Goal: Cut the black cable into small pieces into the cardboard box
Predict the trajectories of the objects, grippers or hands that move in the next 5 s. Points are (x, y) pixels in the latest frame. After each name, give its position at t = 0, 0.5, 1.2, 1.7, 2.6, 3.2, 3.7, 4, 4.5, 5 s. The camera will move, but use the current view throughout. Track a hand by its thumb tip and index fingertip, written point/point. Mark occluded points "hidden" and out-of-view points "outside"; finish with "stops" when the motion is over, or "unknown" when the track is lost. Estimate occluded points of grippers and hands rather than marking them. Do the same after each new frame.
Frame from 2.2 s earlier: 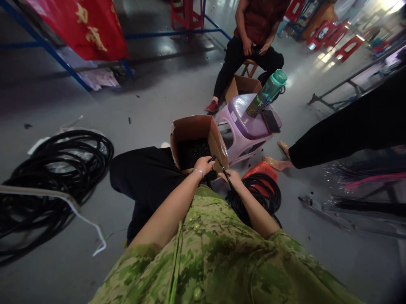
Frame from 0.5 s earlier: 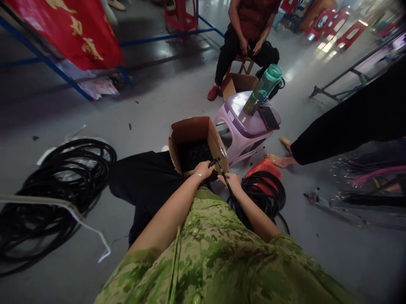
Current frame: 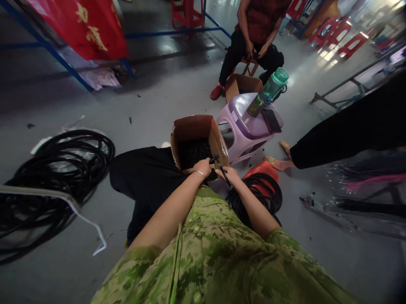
black-handled scissors: (223, 171) (223, 171) (220, 179) (221, 176) (222, 169) (223, 169) (235, 185) (246, 214) (236, 183) (220, 167)
black cable: (213, 161) (212, 162) (212, 171) (204, 162) (212, 157) (214, 160) (207, 158) (211, 159) (208, 159) (211, 156)
left hand: (211, 166)/(210, 164) (209, 167)/(209, 163) (212, 170)/(210, 170) (204, 157)/(207, 158) (210, 159)/(210, 155) (212, 163)/(214, 159) (210, 160)/(211, 161) (210, 155)/(212, 159) (209, 153)/(209, 156) (209, 153)/(211, 153)
right hand: (215, 170)/(221, 176) (216, 170)/(221, 178) (214, 178)/(219, 185) unknown

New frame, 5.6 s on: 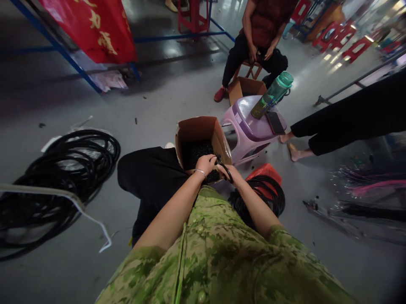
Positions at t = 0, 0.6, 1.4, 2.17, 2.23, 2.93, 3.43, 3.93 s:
black-handled scissors: (224, 169) (223, 175) (224, 173) (225, 171) (225, 171) (220, 174) (217, 178) (221, 181)
black cable: (216, 160) (214, 161) (215, 164) (216, 163) (216, 163) (212, 167) (209, 171) (211, 171)
left hand: (215, 157)/(218, 158) (215, 160)/(214, 161) (216, 161)/(216, 163) (216, 161)/(217, 165) (216, 161)/(217, 165) (210, 161)/(211, 165) (207, 156)/(210, 160) (211, 155)/(213, 158)
right hand: (216, 165)/(219, 174) (215, 171)/(221, 181) (217, 171)/(222, 180) (216, 168)/(222, 178) (216, 168)/(222, 178) (212, 172)/(218, 179) (212, 178)/(219, 182) (217, 173)/(217, 180)

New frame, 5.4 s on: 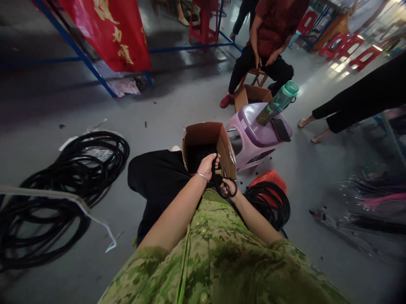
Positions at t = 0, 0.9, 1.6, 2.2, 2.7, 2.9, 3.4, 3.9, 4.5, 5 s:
black-handled scissors: (227, 187) (227, 187) (227, 187) (227, 186) (227, 185) (227, 182) (228, 174) (231, 172) stops
right hand: (222, 177)/(221, 186) (222, 177)/(222, 185) (222, 178)/(221, 186) (222, 178)/(221, 186) (222, 178)/(222, 185) (222, 176)/(222, 183) (221, 175)/(226, 178) (225, 173)/(230, 176) stops

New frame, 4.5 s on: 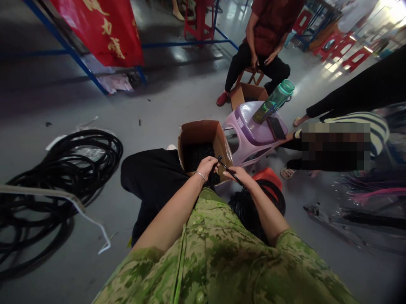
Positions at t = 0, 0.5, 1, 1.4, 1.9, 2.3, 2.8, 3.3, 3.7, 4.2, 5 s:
black-handled scissors: (229, 171) (228, 172) (228, 172) (227, 175) (226, 175) (224, 176) (225, 173) (226, 173) (224, 178) (225, 173) (223, 181)
right hand: (223, 173)/(229, 177) (222, 173)/(227, 177) (221, 173)/(226, 178) (220, 175)/(227, 181) (219, 173)/(224, 183) (217, 175)/(223, 184) (217, 170)/(220, 178) (218, 169)/(221, 178) (216, 174)/(222, 185) (218, 169)/(221, 179) (216, 175)/(219, 184)

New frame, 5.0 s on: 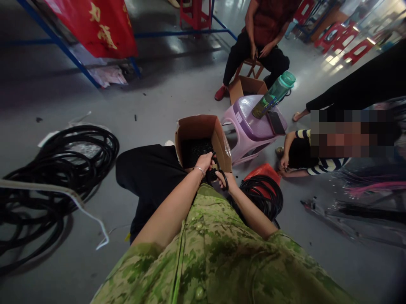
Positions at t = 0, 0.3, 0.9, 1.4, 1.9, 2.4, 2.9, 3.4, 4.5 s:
black-handled scissors: (221, 177) (221, 179) (227, 172) (228, 170) (228, 170) (227, 173) (224, 174) (227, 171) (226, 171)
left hand: (213, 151)/(216, 157) (213, 153)/(218, 157) (219, 157)/(216, 159) (219, 158)/(218, 158) (219, 159)/(218, 160) (217, 158)/(216, 159) (217, 157)/(215, 159) (219, 160)/(218, 161) (219, 161)/(216, 162)
right hand: (214, 171)/(217, 180) (216, 172)/(218, 182) (220, 172)/(225, 178) (220, 167)/(223, 174) (219, 169)/(224, 174) (219, 170)/(227, 180) (218, 171)/(224, 180) stops

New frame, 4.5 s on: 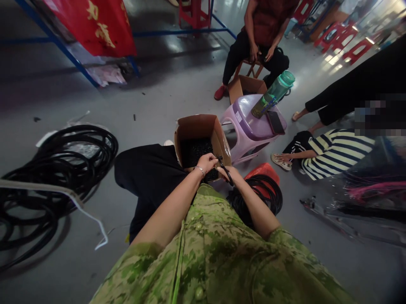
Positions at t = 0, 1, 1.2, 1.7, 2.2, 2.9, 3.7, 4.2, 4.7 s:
black-handled scissors: (226, 171) (224, 173) (225, 170) (222, 175) (220, 177) (221, 180) (227, 170) stops

